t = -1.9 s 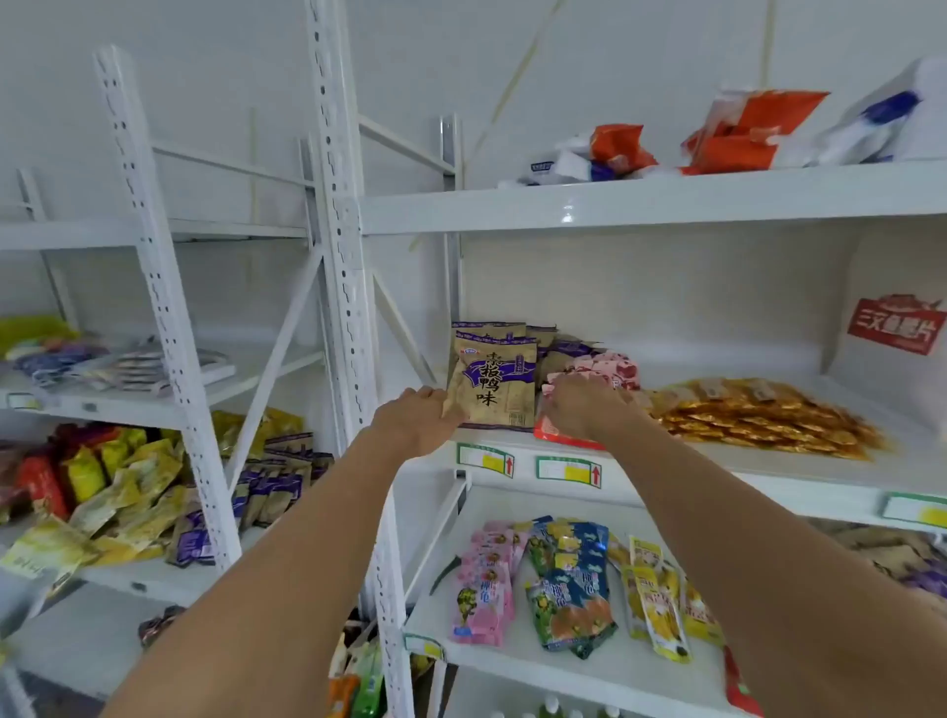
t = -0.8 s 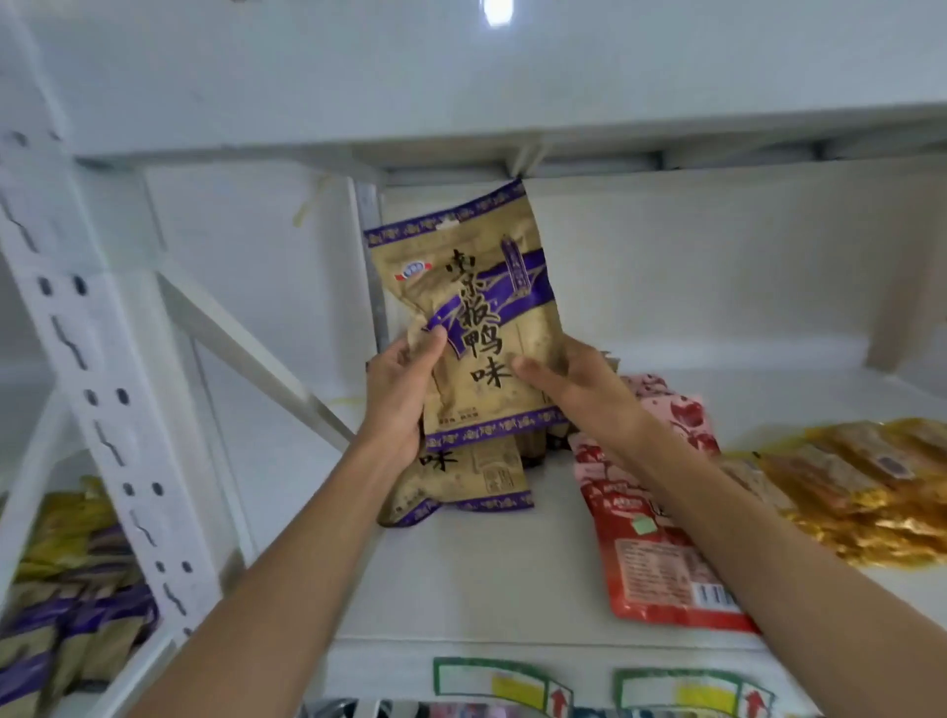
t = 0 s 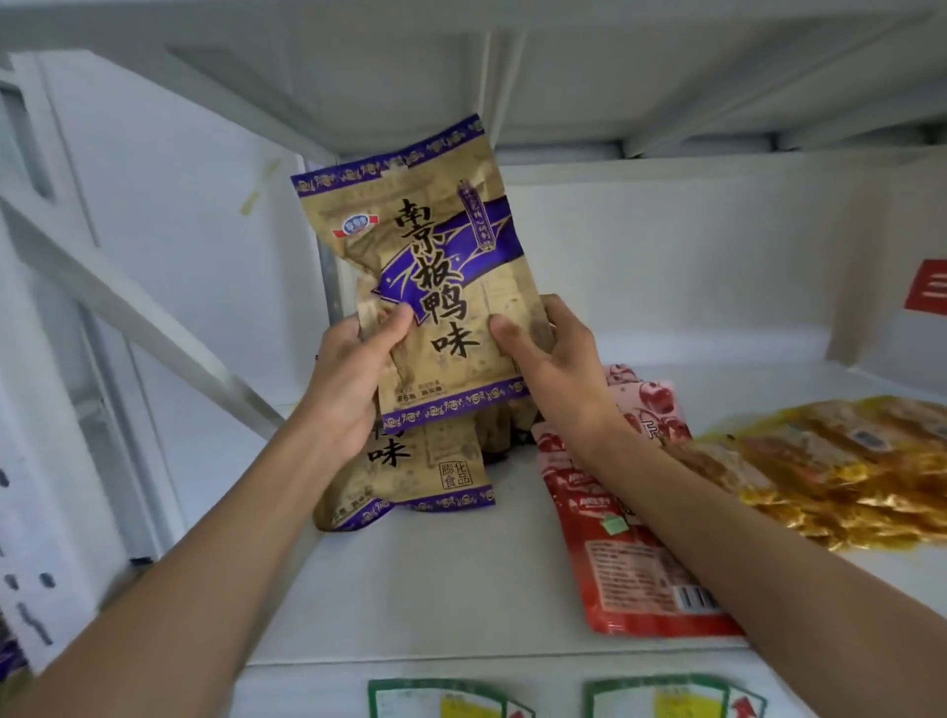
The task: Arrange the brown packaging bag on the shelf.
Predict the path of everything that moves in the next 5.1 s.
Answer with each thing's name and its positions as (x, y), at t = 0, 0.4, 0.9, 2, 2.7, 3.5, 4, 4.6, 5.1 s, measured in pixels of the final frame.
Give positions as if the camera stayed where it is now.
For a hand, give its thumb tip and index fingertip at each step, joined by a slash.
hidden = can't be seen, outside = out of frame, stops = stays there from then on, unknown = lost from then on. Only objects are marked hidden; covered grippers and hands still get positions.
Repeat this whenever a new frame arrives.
brown and purple snack bag: (426, 277) (431, 267) (438, 269) (456, 278) (462, 276) (453, 274) (449, 287) (452, 256) (517, 287)
left hand: (412, 307)/(421, 311) (364, 301)/(418, 308) (451, 312)/(481, 322) (462, 361)/(445, 344) (462, 371)/(443, 339) (449, 348)/(426, 327) (448, 340)/(425, 323) (448, 335)/(444, 329) (451, 335)/(425, 309)
right hand: (496, 317)/(510, 312) (502, 304)/(499, 314) (490, 284)/(499, 332) (514, 308)/(510, 309) (522, 311)/(518, 316) (500, 315)/(516, 310) (500, 313)/(515, 308) (474, 316)/(502, 285) (512, 316)/(506, 303)

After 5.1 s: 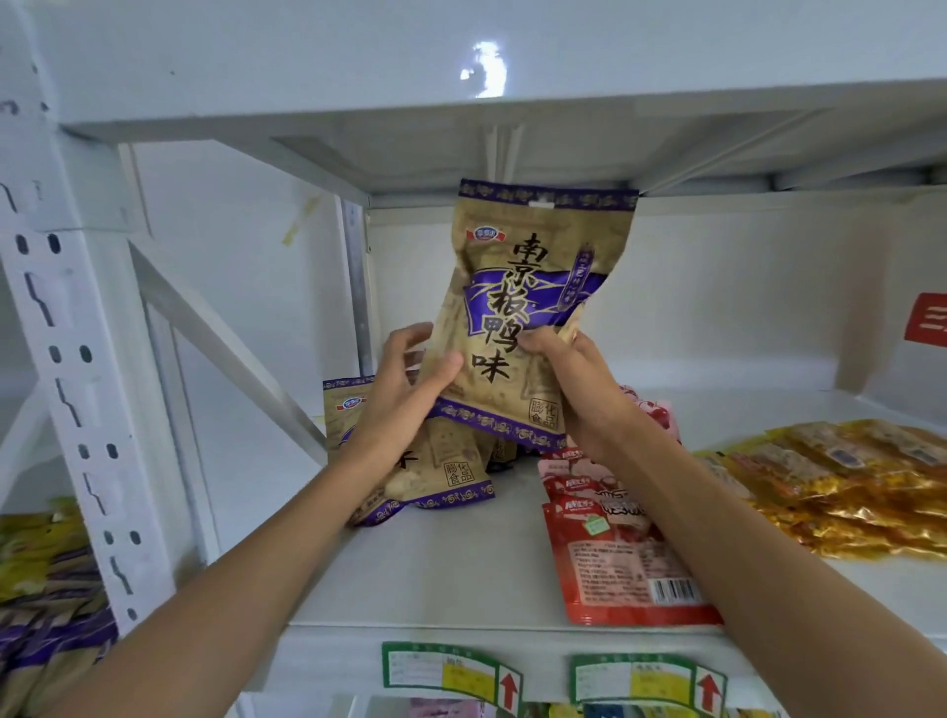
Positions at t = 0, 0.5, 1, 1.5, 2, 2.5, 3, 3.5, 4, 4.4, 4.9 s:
brown and purple snack bag: (521, 311) (495, 305) (478, 329) (476, 322) (469, 338) (461, 329) (476, 324) (516, 297) (533, 316) (497, 397) (440, 473)
brown and purple snack bag: (416, 457) (416, 457) (416, 457) (416, 457) (416, 457) (416, 457) (416, 457) (406, 447) (331, 363) (385, 376) (454, 360)
left hand: (462, 352)/(441, 329) (460, 372)/(455, 358) (460, 368)/(456, 365) (454, 364)/(459, 366) (419, 320)/(439, 328) (401, 308)/(421, 321) (447, 349)/(446, 350) (374, 387)/(338, 403) (337, 370)/(245, 299) (380, 391)/(308, 334) (450, 357)/(415, 328)
right hand: (516, 336)/(511, 325) (522, 336)/(515, 345) (511, 345)/(508, 354) (508, 346)/(506, 351) (506, 354)/(505, 360) (502, 355)/(497, 358) (510, 349)/(506, 355) (538, 325)/(531, 328) (550, 333)/(550, 335) (486, 405)/(501, 395) (484, 361)/(484, 360)

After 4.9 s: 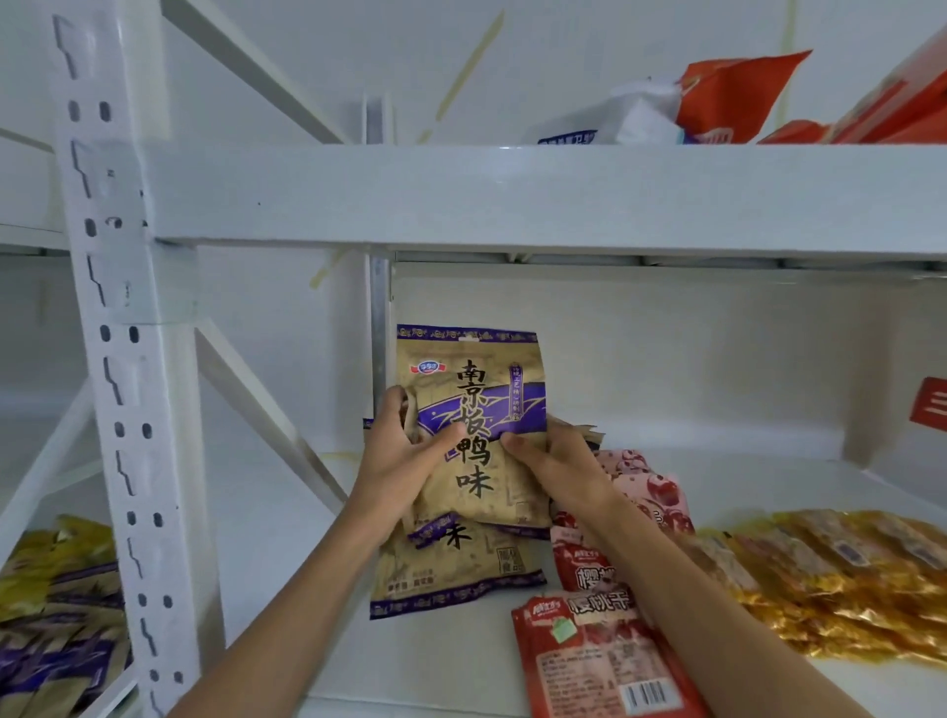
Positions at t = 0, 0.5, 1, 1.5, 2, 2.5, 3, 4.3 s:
brown and purple snack bag: (473, 429) (482, 385) (492, 387) (498, 380) (488, 377) (496, 375) (490, 352) (451, 357)
left hand: (470, 424)/(437, 393) (463, 402)/(456, 396) (473, 418)/(472, 412) (457, 395)/(480, 403) (455, 398)/(453, 409) (459, 398)/(446, 393) (482, 398)/(477, 381) (419, 374)/(440, 384)
right hand: (501, 428)/(501, 426) (510, 420)/(508, 416) (527, 416)/(524, 410) (536, 405)/(541, 402) (520, 414)/(517, 406) (529, 407)/(529, 401) (516, 416)/(484, 392) (529, 469)/(545, 496)

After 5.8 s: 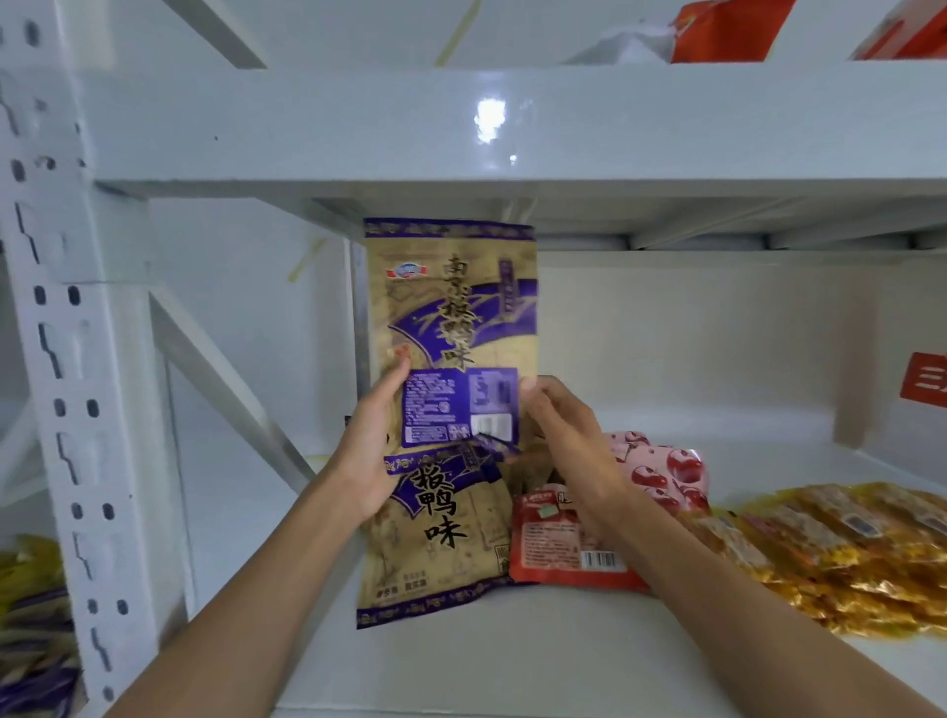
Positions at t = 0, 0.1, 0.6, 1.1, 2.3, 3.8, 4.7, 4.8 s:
brown and purple snack bag: (454, 338) (482, 351) (500, 356) (481, 366) (414, 519) (417, 509) (363, 524) (363, 524)
brown and purple snack bag: hidden hidden hidden hidden (543, 443) (569, 348) (445, 420) (448, 430)
left hand: (417, 356)/(437, 368) (442, 368)/(458, 378) (460, 395)/(467, 403) (466, 400)/(469, 396) (453, 611)/(461, 536) (476, 584)/(467, 487) (422, 471)/(423, 464) (422, 483)/(419, 466)
right hand: (522, 383)/(505, 393) (503, 399)/(495, 391) (515, 403)/(509, 395) (511, 400)/(555, 400) (507, 423)/(518, 434) (610, 333)/(628, 348) (487, 414)/(498, 406) (482, 484)/(485, 468)

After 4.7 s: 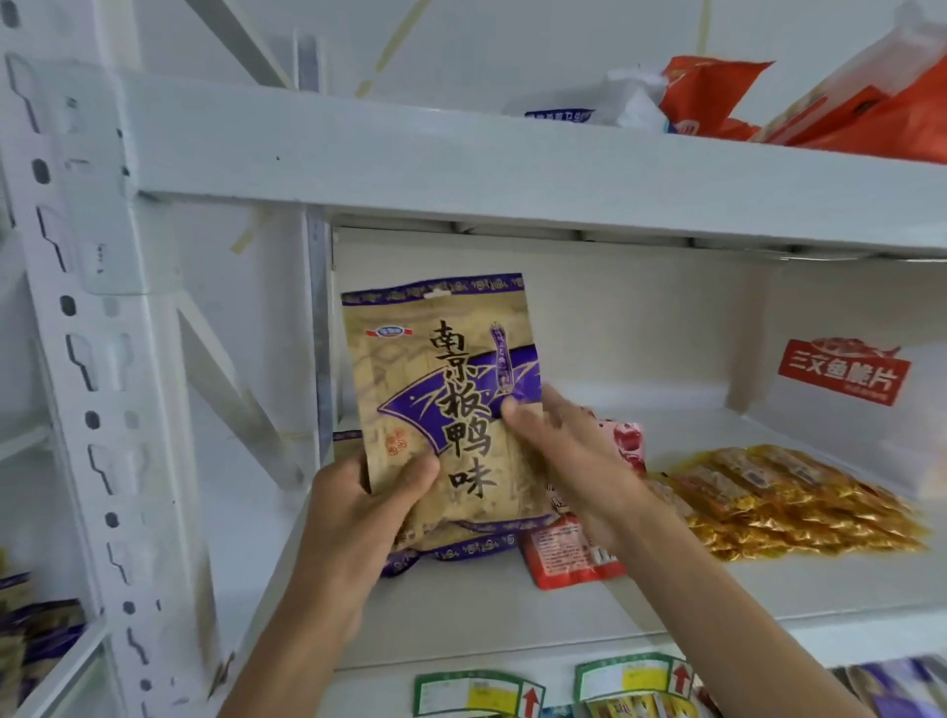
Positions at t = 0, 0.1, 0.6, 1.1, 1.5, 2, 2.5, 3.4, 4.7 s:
brown and purple snack bag: (451, 412) (458, 422) (554, 438) (554, 427) (537, 453) (520, 458) (492, 437) (441, 527) (472, 516)
brown and purple snack bag: (484, 393) (484, 393) (484, 393) (484, 393) (484, 393) (484, 393) (484, 393) (484, 393) (469, 364)
left hand: (433, 459)/(432, 452) (438, 471)/(430, 454) (504, 498)/(500, 481) (511, 444)/(494, 428) (475, 487)/(469, 465) (464, 495)/(464, 475) (536, 477)/(480, 431) (448, 542)/(371, 459) (477, 541)/(439, 470)
right hand: (494, 408)/(493, 397) (491, 468)/(484, 452) (557, 512)/(551, 481) (574, 507)/(542, 451) (546, 535)/(573, 466) (545, 530)/(557, 476) (503, 551)/(495, 512) (517, 404)/(519, 422) (483, 380)/(489, 372)

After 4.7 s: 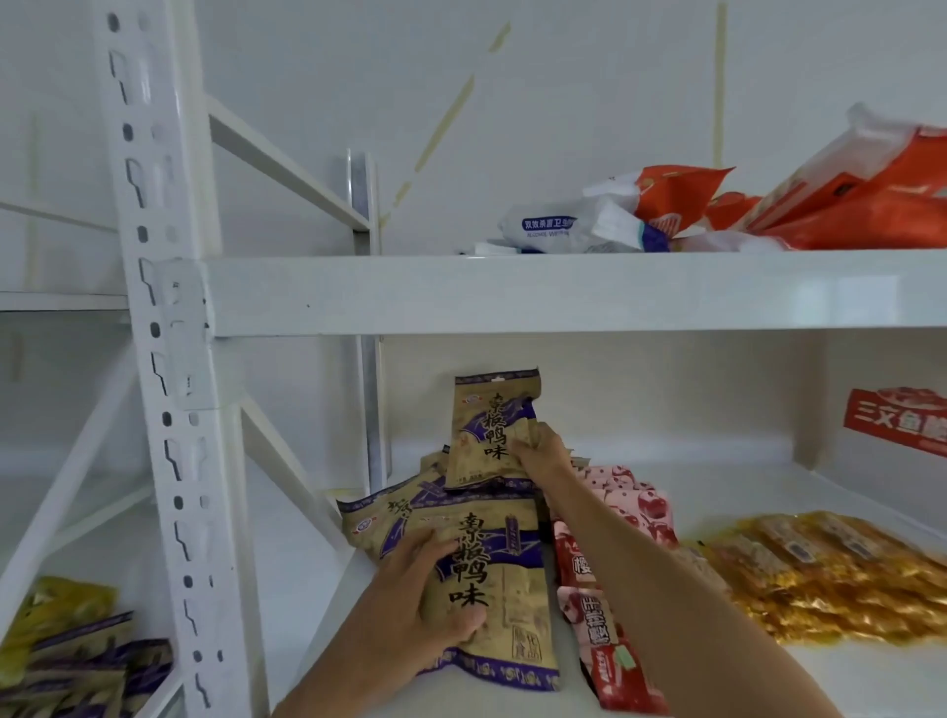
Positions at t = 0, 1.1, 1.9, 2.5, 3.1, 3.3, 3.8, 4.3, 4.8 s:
brown and purple snack bag: (392, 515) (392, 497) (475, 487) (475, 487) hidden hidden hidden hidden hidden
brown and purple snack bag: (493, 431) (519, 415) (562, 365) (539, 489) (479, 556) (471, 553) (466, 546) (430, 595) (494, 593)
left hand: (491, 608)/(464, 534) (368, 524)/(359, 526) (545, 560)/(529, 505) (445, 556)/(465, 538) (458, 611)/(446, 566) (445, 624)/(431, 579) (503, 644)/(446, 569) (392, 621)/(419, 597) (435, 587)/(450, 602)
right hand: (514, 440)/(521, 432) (531, 431)/(541, 431) (575, 379)/(577, 377) (570, 514)/(562, 511) (531, 581)/(519, 563) (527, 637)/(522, 598) (510, 655)/(518, 631) outside/(537, 591) (544, 684)/(555, 652)

